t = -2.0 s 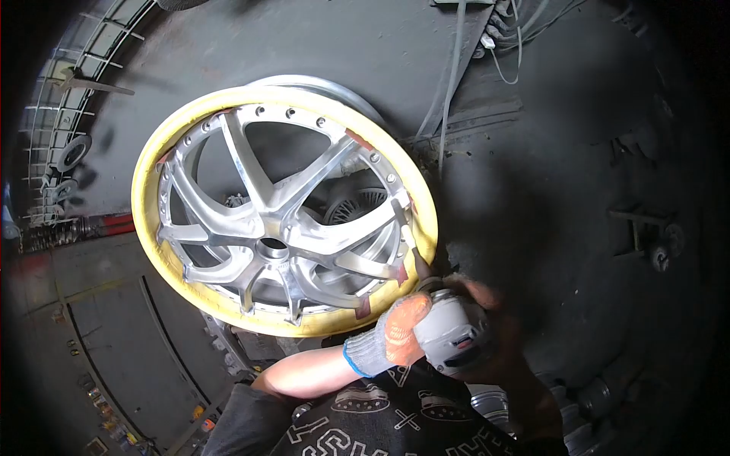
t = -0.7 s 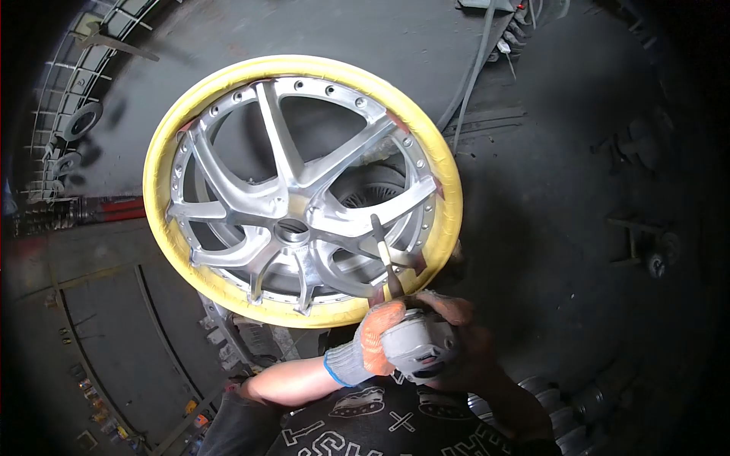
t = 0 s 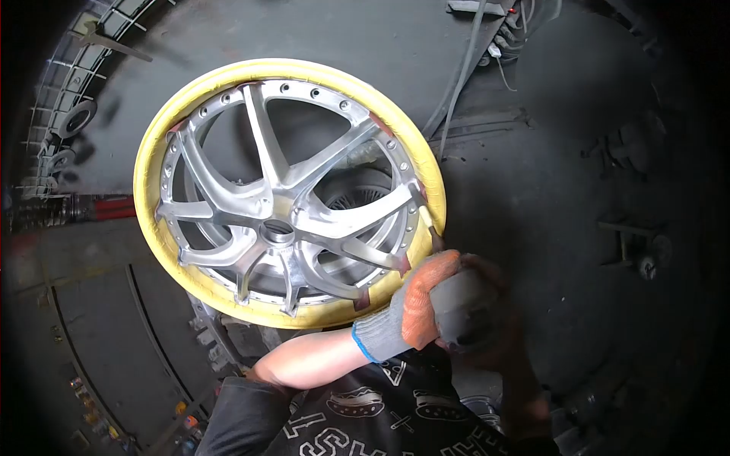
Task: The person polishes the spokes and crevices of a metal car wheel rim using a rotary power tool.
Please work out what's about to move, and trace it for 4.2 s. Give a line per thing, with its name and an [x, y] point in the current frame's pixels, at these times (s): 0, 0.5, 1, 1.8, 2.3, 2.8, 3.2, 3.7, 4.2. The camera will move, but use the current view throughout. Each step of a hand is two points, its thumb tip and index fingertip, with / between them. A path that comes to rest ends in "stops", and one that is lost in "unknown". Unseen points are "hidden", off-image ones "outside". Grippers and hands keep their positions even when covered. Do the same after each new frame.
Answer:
gray rotary grinder with polishing bit: [462, 306] [384, 349] [322, 347] [436, 328] [454, 317] [390, 352] [335, 355] [337, 348] [455, 321]
left hand: [443, 272]/[468, 271] [365, 315]/[383, 319] [314, 308]/[349, 315] [400, 293]/[391, 337] [413, 307]/[433, 349] [355, 346]/[388, 329] [306, 352]/[339, 325] [305, 346]/[329, 321] [417, 315]/[435, 305]
right hand: [441, 342]/[469, 266] [377, 372]/[390, 313] [312, 367]/[325, 316] [422, 352]/[445, 306] [444, 344]/[464, 299] [385, 374]/[407, 335] [335, 374]/[357, 337] [338, 368]/[356, 333] [456, 334]/[467, 302]

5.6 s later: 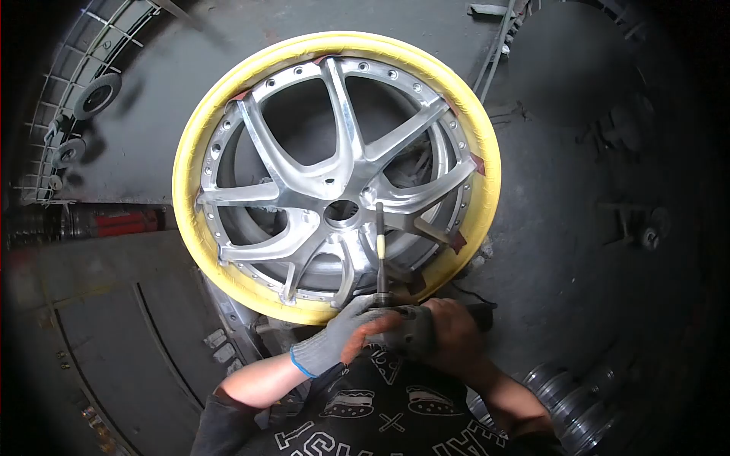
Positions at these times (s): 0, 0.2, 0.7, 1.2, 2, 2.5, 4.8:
gray rotary grinder with polishing bit: [408, 327] [399, 326] [490, 302] [522, 275] [417, 327] [426, 325] [522, 268]
left hand: [377, 318]/[390, 306] [362, 312]/[376, 308] [471, 295]/[480, 290] [502, 270]/[506, 264] [396, 319]/[406, 298] [409, 315]/[418, 314] [469, 248]/[504, 259]
right hand: [414, 339]/[426, 305] [404, 336]/[415, 304] [486, 319]/[500, 282] [525, 280]/[528, 253] [414, 337]/[426, 304] [415, 339]/[431, 306] [527, 310]/[535, 248]

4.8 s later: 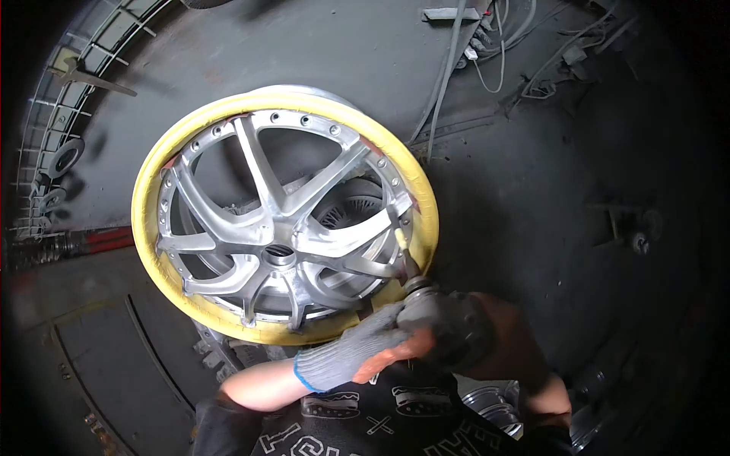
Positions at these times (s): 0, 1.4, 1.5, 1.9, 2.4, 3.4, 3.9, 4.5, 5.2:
gray rotary grinder with polishing bit: [443, 321] [335, 350] [329, 346] [421, 344] [464, 306] [400, 347] [365, 350] [394, 360] [471, 297]
left hand: [392, 295]/[421, 312] [300, 342]/[327, 330] [293, 341]/[320, 326] [379, 348]/[395, 325] [457, 281]/[477, 275] [357, 341]/[386, 340] [334, 343]/[356, 330] [358, 362]/[369, 333] [432, 293]/[441, 276]
right hand: [443, 363]/[457, 303] [330, 389]/[350, 343] [330, 384]/[344, 339] [406, 389]/[425, 328] [454, 348]/[469, 285] [393, 383]/[407, 336] [360, 386]/[373, 336] [392, 387]/[400, 347] [468, 334]/[474, 273]

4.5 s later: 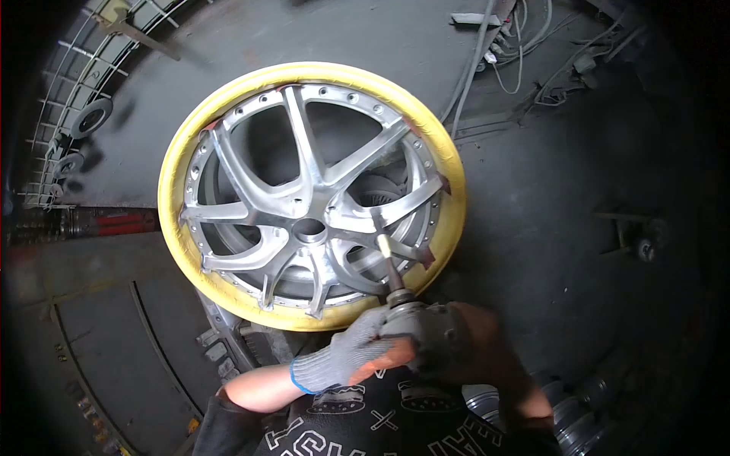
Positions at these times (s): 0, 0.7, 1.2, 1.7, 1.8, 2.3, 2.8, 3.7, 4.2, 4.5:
gray rotary grinder with polishing bit: [427, 334] [498, 275] [488, 286] [460, 307] [454, 312] [416, 325] [396, 331] [509, 283] [499, 289] [464, 317]
left hand: [390, 337]/[400, 309] [461, 271]/[466, 258] [446, 280]/[464, 274] [419, 298]/[435, 293] [415, 300]/[431, 298] [381, 300]/[402, 302] [357, 314]/[381, 309] [455, 273]/[479, 262] [462, 275]/[466, 291] [430, 298]/[414, 328]
right hand: [423, 364]/[436, 317] [497, 309]/[501, 250] [484, 327]/[491, 265] [459, 346]/[467, 287] [453, 350]/[461, 291] [411, 361]/[422, 307] [394, 359]/[410, 316] [507, 292]/[512, 252] [502, 296]/[505, 261] [476, 323]/[484, 283]

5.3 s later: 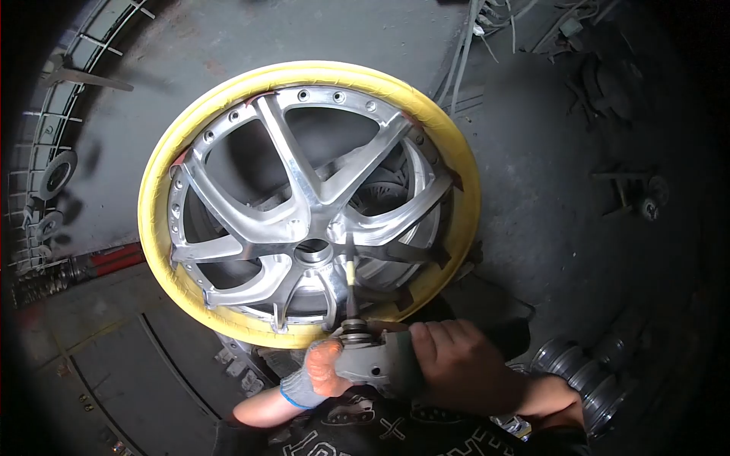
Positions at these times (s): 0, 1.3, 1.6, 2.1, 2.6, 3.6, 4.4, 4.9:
gray rotary grinder with polishing bit: [382, 359] [512, 303] [483, 329] [410, 360] [406, 362] [530, 277] [522, 294] [532, 273]
left hand: [321, 350]/[370, 326] [467, 292]/[489, 293] [448, 325]/[467, 314] [367, 349]/[390, 330] [360, 344]/[399, 346] [506, 246]/[516, 273] [491, 277]/[504, 297] [508, 248]/[519, 273]
right hand: [419, 372]/[420, 335] [542, 307]/[535, 264] [523, 325]/[516, 293] [454, 359]/[451, 333] [453, 356]/[446, 327] [541, 286]/[543, 241] [539, 299]/[534, 257] [544, 283]/[544, 238]

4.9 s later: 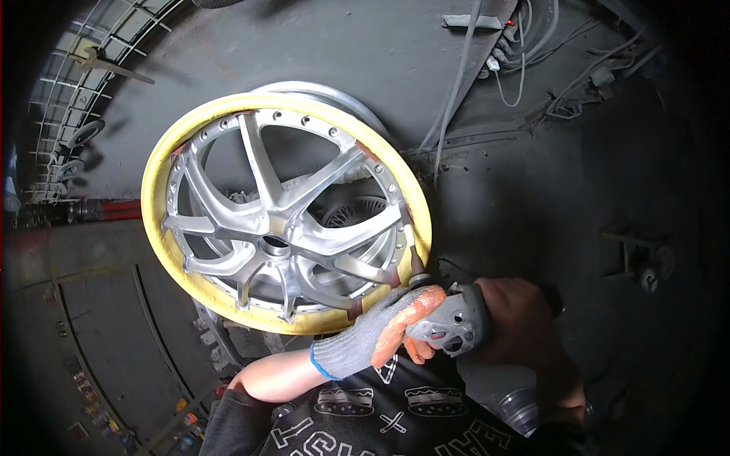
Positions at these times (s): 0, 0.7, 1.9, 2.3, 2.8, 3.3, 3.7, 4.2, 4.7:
gray rotary grinder with polishing bit: [454, 319] [455, 318] [413, 342] [395, 350] [449, 321] [400, 349] [456, 317] [436, 329] [458, 316]
left hand: [426, 288]/[444, 315] [426, 287]/[443, 316] [379, 320]/[400, 340] [360, 327]/[383, 346] [418, 289]/[434, 321] [359, 318]/[395, 345] [409, 297]/[423, 301] [384, 329]/[403, 320] [402, 316]/[415, 303]
right hand: [470, 333]/[478, 288] [471, 332]/[479, 291] [446, 354]/[438, 310] [422, 360]/[420, 320] [472, 345]/[477, 287] [440, 360]/[434, 318] [458, 349]/[471, 290] [435, 365]/[441, 309] [448, 350]/[463, 292]

